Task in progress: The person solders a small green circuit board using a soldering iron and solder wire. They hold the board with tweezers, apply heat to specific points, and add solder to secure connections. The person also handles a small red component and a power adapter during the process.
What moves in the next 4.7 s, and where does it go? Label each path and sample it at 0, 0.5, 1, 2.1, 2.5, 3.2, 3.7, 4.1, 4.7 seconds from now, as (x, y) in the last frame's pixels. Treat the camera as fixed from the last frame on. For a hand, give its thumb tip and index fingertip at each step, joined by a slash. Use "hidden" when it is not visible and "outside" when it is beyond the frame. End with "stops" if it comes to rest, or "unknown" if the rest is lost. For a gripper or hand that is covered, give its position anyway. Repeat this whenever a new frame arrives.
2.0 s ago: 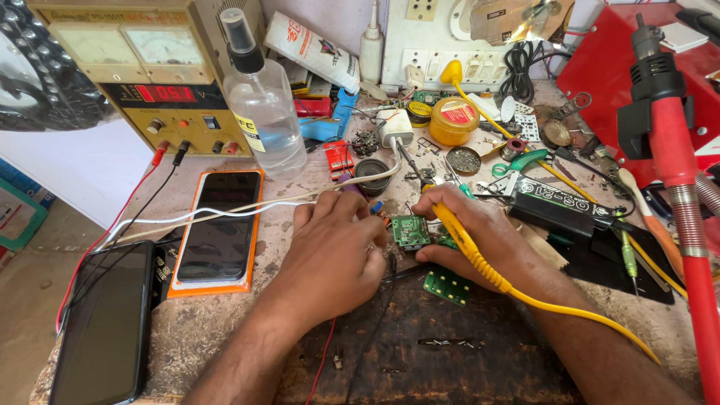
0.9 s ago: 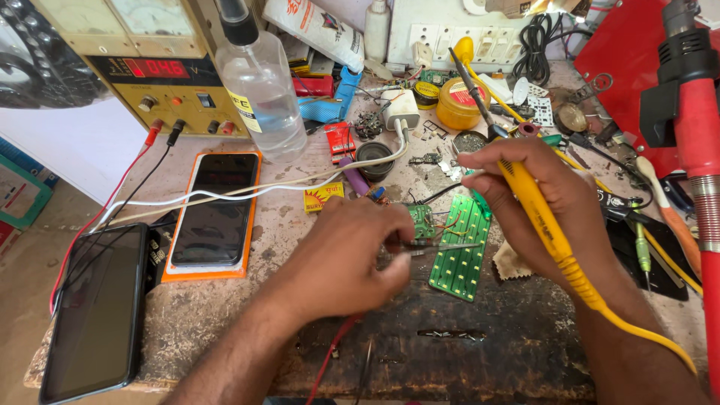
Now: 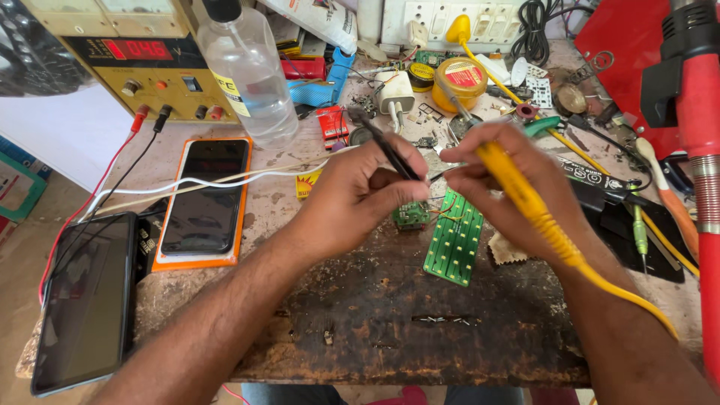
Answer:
yellow soldering iron: (502, 169) (461, 187) (456, 193) (449, 199) stops
metal tweezers: (388, 150) (384, 180) (380, 178) (376, 174) (371, 167) (379, 165) stops
small green circuit board: (412, 213) (414, 223) (412, 228) (407, 233) stops
left hand: (419, 195)/(414, 183) (410, 213)/(412, 195) (409, 214)/(404, 198) (407, 217)/(404, 201) (400, 206)/(398, 194) (406, 208)/(400, 194) stops
right hand: (452, 187)/(462, 152) (430, 237)/(436, 176) (430, 241)/(427, 183) (430, 250)/(419, 193) stops

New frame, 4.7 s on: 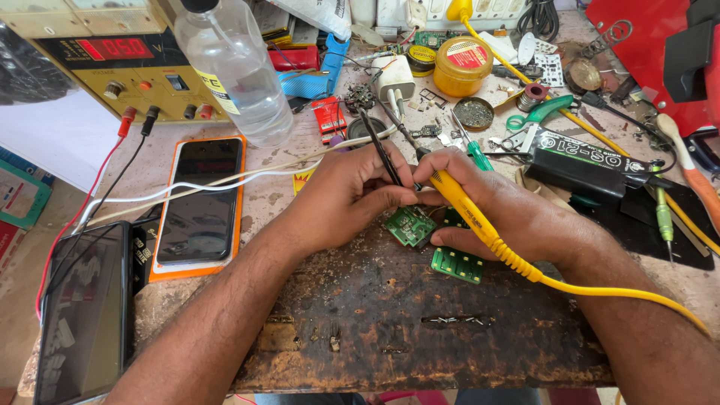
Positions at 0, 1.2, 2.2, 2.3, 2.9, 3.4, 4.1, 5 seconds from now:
yellow soldering iron: (450, 189) (641, 81) (624, 66) (649, 59) (623, 161) (601, 174) (591, 174) (589, 192)
metal tweezers: (381, 151) (385, 164) (389, 164) (389, 162) (392, 163) (399, 171) (395, 176) (380, 192)
left hand: (409, 197)/(403, 181) (412, 206)/(403, 195) (416, 206)/(407, 194) (415, 206)/(406, 194) (418, 205)/(408, 195) (419, 211)/(411, 198) (416, 213)/(410, 200) (410, 223)/(403, 212)
right hand: (435, 245)/(418, 183) (596, 74)/(604, 90) (579, 55)/(600, 84) (603, 49)/(622, 67) (595, 135)/(607, 156) (571, 148)/(588, 163) (559, 147)/(575, 165) (568, 164)/(579, 185)

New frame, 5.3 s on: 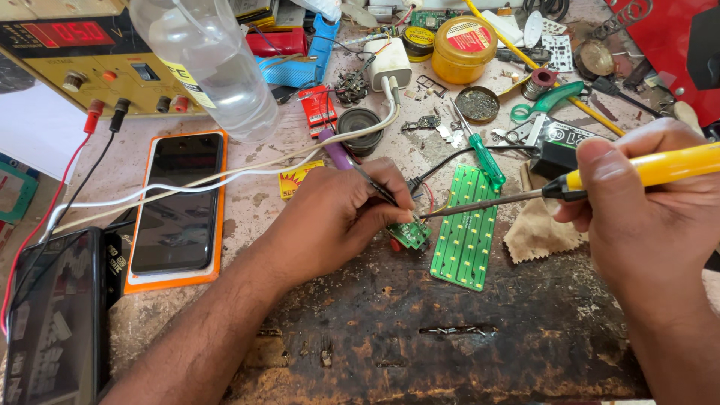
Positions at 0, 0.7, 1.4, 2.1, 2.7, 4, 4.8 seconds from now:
yellow soldering iron: (613, 175) (601, 179) (608, 177) (458, 215) (502, 184) (589, 167) (579, 158)
metal tweezers: (377, 186) (375, 186) (375, 186) (377, 186) (366, 168) (379, 128) (388, 134)
small green circuit board: (409, 233) (406, 233) (408, 233) (407, 236) (433, 204) (455, 187) (458, 190)
left hand: (405, 218)/(398, 207) (403, 219)/(397, 207) (402, 219)/(397, 209) (403, 221)/(401, 208) (419, 196)/(417, 182) (427, 191)/(407, 178) (432, 196)/(424, 162)
right hand: (589, 147)/(603, 168) (579, 148)/(589, 172) (593, 147)/(603, 167) (426, 281)/(439, 205) (433, 240)/(480, 168) (492, 208)/(557, 148) (495, 200)/(548, 136)

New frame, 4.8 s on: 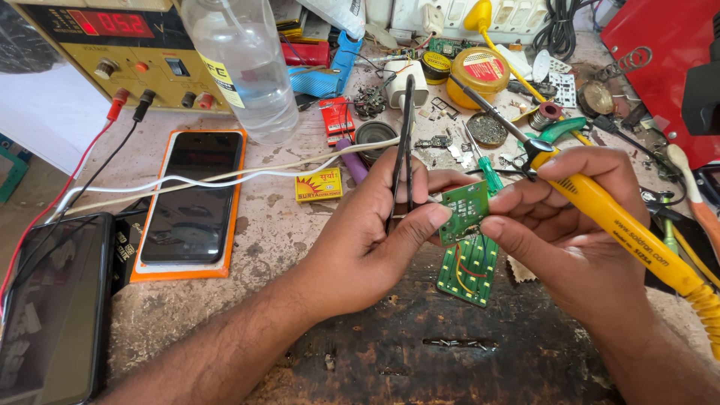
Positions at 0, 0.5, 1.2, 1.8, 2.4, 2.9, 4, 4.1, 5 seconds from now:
yellow soldering iron: (579, 191) (592, 190) (576, 229) (577, 243) (570, 247) (575, 264) (583, 232) (583, 221) (571, 206)
metal tweezers: (403, 152) (391, 144) (389, 147) (392, 148) (396, 152) (400, 151) (410, 158) (406, 155) (415, 166)
small green circuit board: (464, 211) (462, 203) (467, 205) (465, 217) (465, 227) (467, 228) (452, 214) stops
left hand: (440, 214)/(435, 181) (434, 201)/(412, 190) (437, 206)/(409, 191) (433, 205)/(409, 196) (433, 208)/(412, 203) (438, 208)/(414, 207) (450, 245)/(417, 208) (450, 244)/(426, 207) (459, 238)/(428, 204)
right hand: (497, 224)/(551, 168) (502, 216)/(565, 164) (485, 239)/(537, 209) (498, 256)/(534, 223) (494, 273)/(531, 238) (530, 271)/(531, 229) (495, 256)/(566, 217) (494, 252)/(566, 207) (489, 234)/(551, 189)

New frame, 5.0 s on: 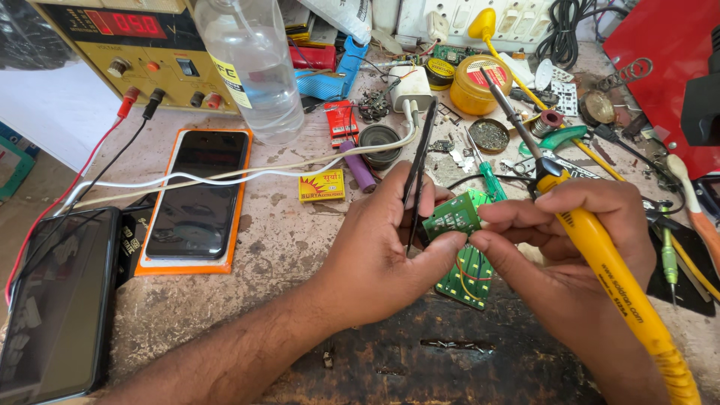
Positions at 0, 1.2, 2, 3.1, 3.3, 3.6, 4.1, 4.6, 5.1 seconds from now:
yellow soldering iron: (571, 214) (543, 234) (577, 199) (555, 204) (548, 199) (546, 210) (545, 214) (544, 199) (539, 198)
metal tweezers: (417, 171) (407, 170) (399, 181) (438, 232) (418, 205) (397, 173) (416, 167) (425, 198) (435, 226)
small green circuit board: (453, 217) (445, 219) (450, 216) (470, 225) (457, 222) (443, 205) (447, 209) (454, 214) (461, 218)
left hand: (460, 243)/(430, 208) (450, 244)/(422, 209) (455, 240)/(416, 211) (470, 240)/(456, 218) (459, 239)/(444, 209) (453, 227)/(416, 200) (453, 232)/(424, 206) (463, 229)/(440, 206) (463, 230)/(447, 215)
right hand: (490, 240)/(551, 196) (471, 246)/(509, 218) (487, 234)/(560, 175) (482, 235)/(529, 187) (483, 234)/(528, 185) (480, 223)/(516, 195) (479, 226)/(512, 205) (483, 228)/(519, 183) (483, 226)/(519, 181)

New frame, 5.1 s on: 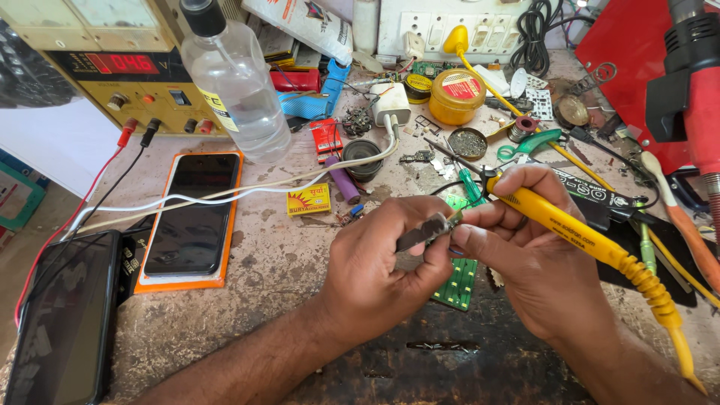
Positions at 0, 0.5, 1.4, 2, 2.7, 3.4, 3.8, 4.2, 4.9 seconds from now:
yellow soldering iron: (523, 201) (527, 203) (690, 184) (672, 290) (645, 270) (640, 253) (648, 250) (641, 250) (628, 263)
metal tweezers: (421, 234) (421, 232) (348, 153) (350, 156) (347, 152) (342, 149) (338, 147) stops
small green circuit board: (448, 225) (447, 223) (405, 188) (403, 195) (399, 192) (396, 188) (394, 186) stops
left hand: (448, 236)/(431, 223) (450, 233)/(432, 217) (410, 217)/(368, 184) (409, 225)/(368, 191) (404, 221)/(363, 192) (402, 214)/(361, 187) (400, 209)/(358, 182) stops
right hand: (471, 232)/(503, 186) (470, 232)/(502, 188) (697, 222)/(688, 179) (674, 276)/(645, 269) (653, 285)/(647, 261) (654, 267)/(657, 239) (659, 230)/(628, 251) (666, 265)/(656, 243) (626, 274)/(640, 242)

